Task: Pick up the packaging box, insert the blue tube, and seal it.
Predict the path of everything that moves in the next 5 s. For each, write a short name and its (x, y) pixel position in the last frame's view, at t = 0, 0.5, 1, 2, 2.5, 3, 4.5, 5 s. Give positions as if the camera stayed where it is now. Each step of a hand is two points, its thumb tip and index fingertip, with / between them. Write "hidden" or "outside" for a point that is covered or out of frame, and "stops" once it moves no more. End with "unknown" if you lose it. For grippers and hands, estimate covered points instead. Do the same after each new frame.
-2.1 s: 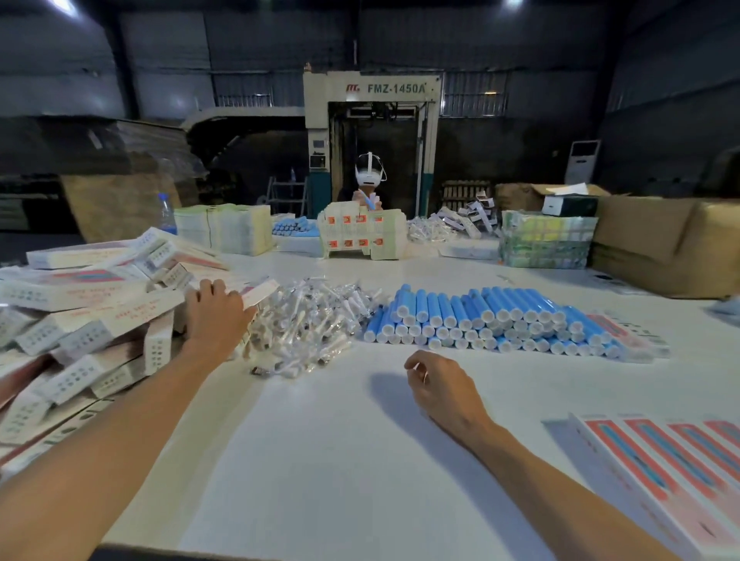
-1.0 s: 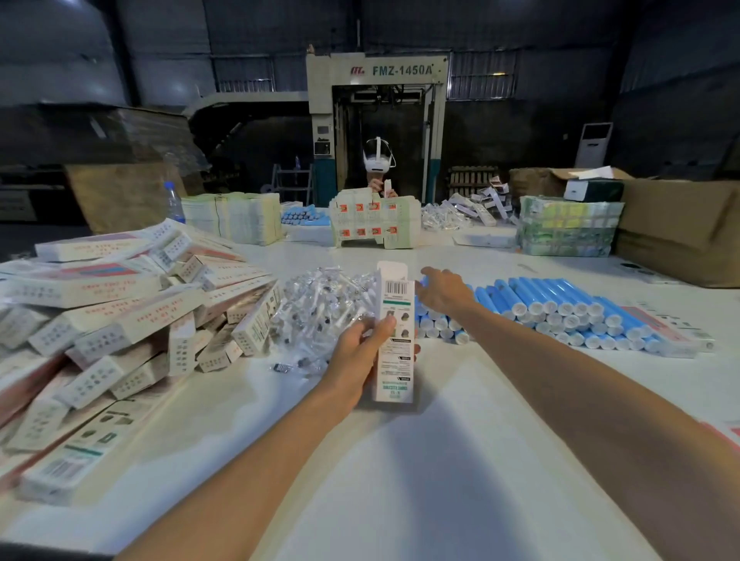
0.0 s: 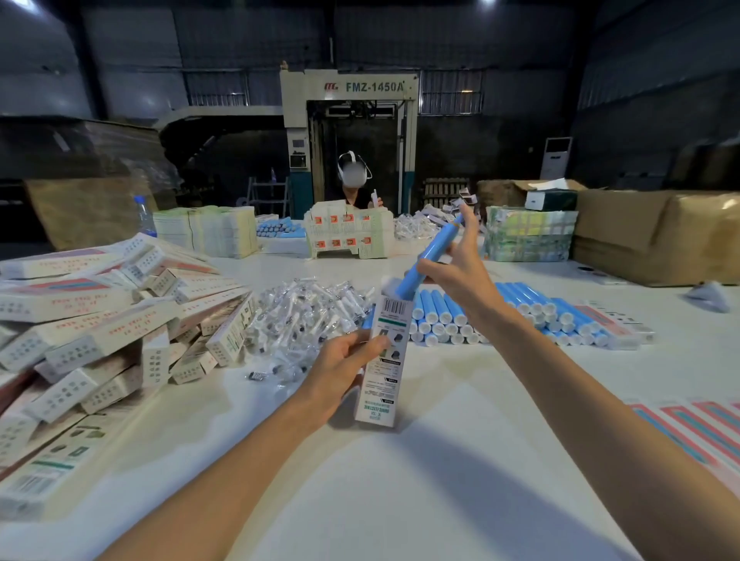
white and pink packaging box: (385, 356) (352, 339) (287, 323) (386, 346) (384, 349) (386, 349) (394, 382) (395, 386)
small clear-wrapped brush head: hidden hidden (325, 343) (400, 267) hidden hidden hidden hidden
left hand: (388, 334)/(392, 332) (346, 323)/(350, 324) (273, 310)/(279, 313) (389, 337)/(384, 326) (388, 334)/(383, 328) (387, 337)/(364, 286) (399, 358)/(380, 311) (399, 362)/(390, 309)
right hand: (414, 265)/(454, 204) (389, 286)/(379, 280) (327, 357)/(326, 356) (395, 276)/(390, 264) (381, 286)/(381, 289) (390, 314)/(393, 282) (405, 307)/(402, 313) (411, 316)/(405, 320)

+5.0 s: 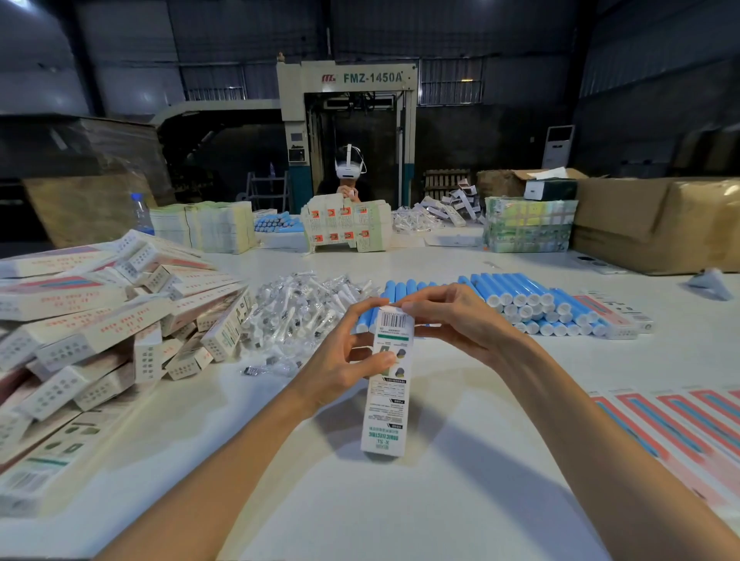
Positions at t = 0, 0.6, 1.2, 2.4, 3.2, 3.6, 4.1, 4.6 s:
white and pink packaging box: (388, 379) (389, 382) (391, 380) (389, 394) (537, 410) (574, 432) (603, 454) (603, 454)
left hand: (392, 355)/(383, 302) (391, 351)/(381, 307) (391, 351)/(379, 304) (374, 327)/(377, 325) (405, 363)/(412, 350) (403, 362)/(414, 356) (372, 358)/(381, 352) (189, 313)/(159, 277)
right hand: (404, 309)/(398, 313) (395, 313)/(389, 309) (389, 314)/(391, 310) (384, 321)/(378, 331) (523, 408)/(527, 383) (576, 464)/(605, 452) (457, 369)/(478, 357) (389, 363)/(382, 365)

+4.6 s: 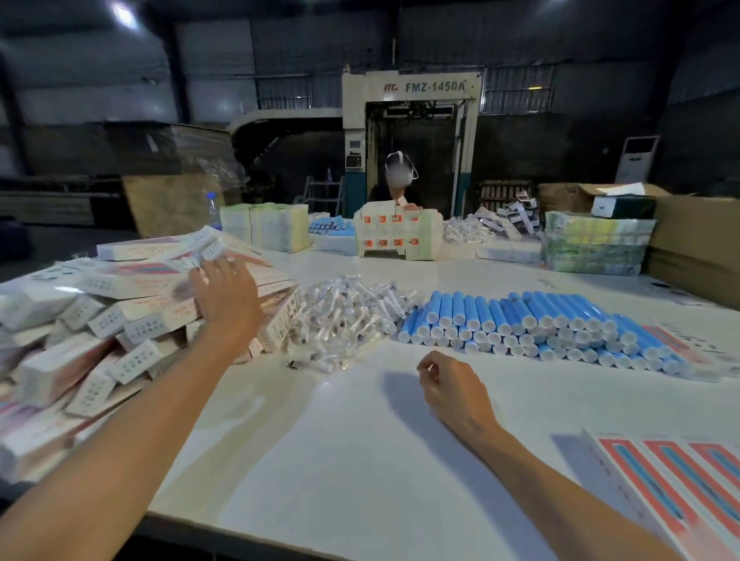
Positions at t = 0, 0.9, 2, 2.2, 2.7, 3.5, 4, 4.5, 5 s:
white and pink packaging box: (185, 312) (388, 340) (379, 358) (379, 364) (378, 366) (328, 337) (343, 343) (371, 362) (374, 362)
blue tube: hidden hidden (467, 261) (438, 249) (405, 284) hidden hidden hidden hidden
small clear-wrapped brush head: hidden hidden hidden hidden hidden (364, 323) (396, 313) (436, 274) (399, 271)
left hand: (247, 305)/(225, 270) (404, 290)/(408, 294) (403, 330)/(400, 316) (405, 330)/(402, 317) (400, 330)/(401, 321) (336, 305)/(331, 299) (358, 313)/(352, 304) (395, 327)/(389, 312) (406, 325)/(397, 306)
right hand: (429, 374)/(422, 375) (433, 371)/(423, 366) (463, 253)/(487, 232) (433, 241)/(470, 208) (398, 299)/(400, 261) (361, 343)/(353, 324) (394, 313)/(393, 310) (443, 278)/(441, 263) (386, 285)/(395, 259)

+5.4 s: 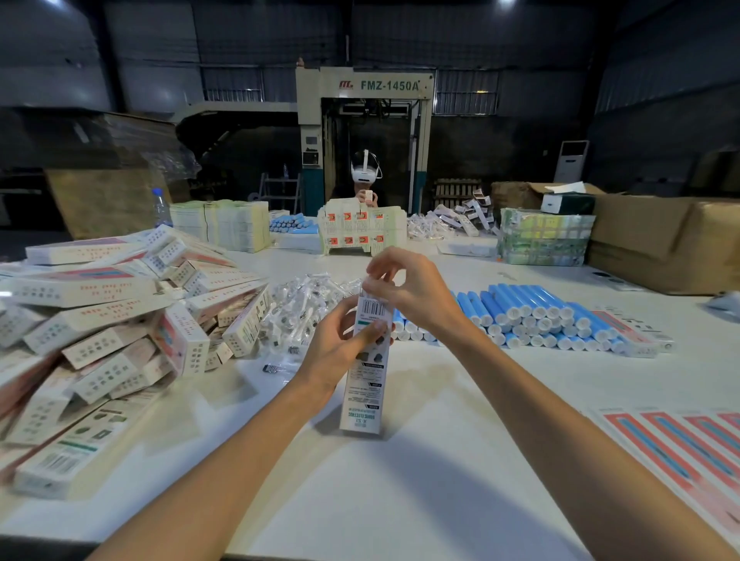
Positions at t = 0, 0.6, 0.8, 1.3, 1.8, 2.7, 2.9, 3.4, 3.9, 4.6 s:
white and pink packaging box: (368, 361) (369, 356) (373, 358) (378, 375) (377, 380) (375, 382) (375, 382) (368, 382) (369, 384) (662, 373)
left hand: (385, 317)/(375, 301) (378, 316)/(360, 284) (381, 316)/(373, 292) (392, 327)/(389, 304) (393, 330)/(389, 310) (398, 335)/(378, 299) (398, 335)/(390, 308) (383, 324)/(378, 311) (386, 324)/(380, 313) (544, 332)/(539, 313)
right hand: (367, 281)/(368, 275) (381, 308)/(380, 292) (387, 310)/(379, 298) (409, 299)/(404, 303) (402, 305)/(401, 307) (402, 315)/(399, 315) (403, 314)/(396, 315) (387, 318)/(381, 312) (387, 319)/(381, 315) (607, 335)/(593, 331)

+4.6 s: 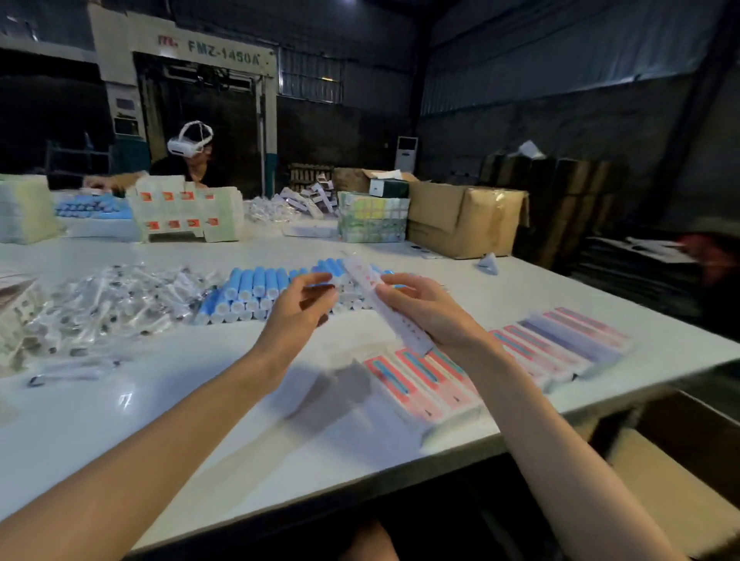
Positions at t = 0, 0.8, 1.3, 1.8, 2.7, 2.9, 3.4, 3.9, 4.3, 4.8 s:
white and pink packaging box: (387, 304) (559, 333) (560, 333) hidden hidden hidden hidden hidden hidden hidden
white and pink packaging box: outside outside outside outside outside (114, 305) (164, 316) (155, 311) (162, 315) (165, 323)
blue tube: hidden hidden hidden hidden hidden hidden hidden (296, 278) (284, 240) (204, 225)
left hand: (335, 291)/(333, 276) (408, 338)/(425, 334) (335, 333)/(349, 330) (77, 321)/(75, 311) (43, 297)/(12, 275) (145, 293)/(134, 279) (194, 312)/(191, 302) (185, 306)/(183, 295) (190, 312)/(188, 298) (196, 314)/(192, 301)
right hand: (379, 287)/(373, 286) (541, 328)/(545, 317) (379, 275)/(372, 279) (218, 334)/(203, 333) (210, 334)/(194, 336) (218, 320)/(204, 318) (300, 273)/(301, 270) (305, 288)/(300, 289) (286, 253)/(285, 258) (190, 235)/(203, 220)

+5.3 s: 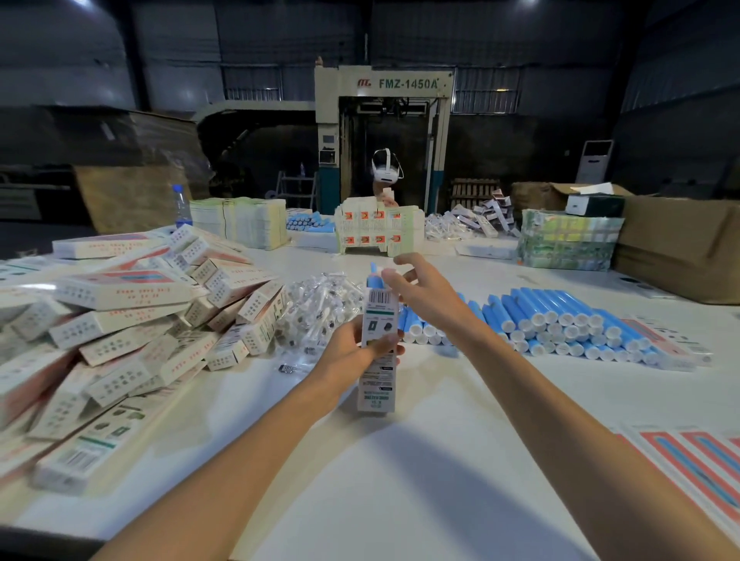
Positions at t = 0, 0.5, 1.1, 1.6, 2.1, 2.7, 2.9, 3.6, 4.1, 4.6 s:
white and pink packaging box: (378, 345) (294, 319) (311, 314) (400, 350) (405, 356) (402, 354) (400, 348) (405, 370) (405, 386) (402, 379)
small clear-wrapped brush head: hidden hidden (375, 309) (452, 266) (416, 276) hidden hidden hidden hidden hidden
left hand: (400, 331)/(391, 318) (305, 302)/(290, 301) (315, 303)/(308, 292) (409, 344)/(404, 324) (418, 351)/(410, 325) (410, 346)/(405, 327) (409, 345)/(399, 320) (417, 354)/(402, 306) (418, 372)/(412, 322) (417, 363)/(406, 309)
right hand: (386, 268)/(391, 260) (338, 332)/(346, 325) (388, 319)/(377, 319) (454, 270)/(440, 261) (411, 273)/(407, 261) (413, 282)/(404, 288) (415, 299)/(418, 279) (422, 302)/(406, 314) (430, 315)/(429, 315) (421, 303)/(418, 310)

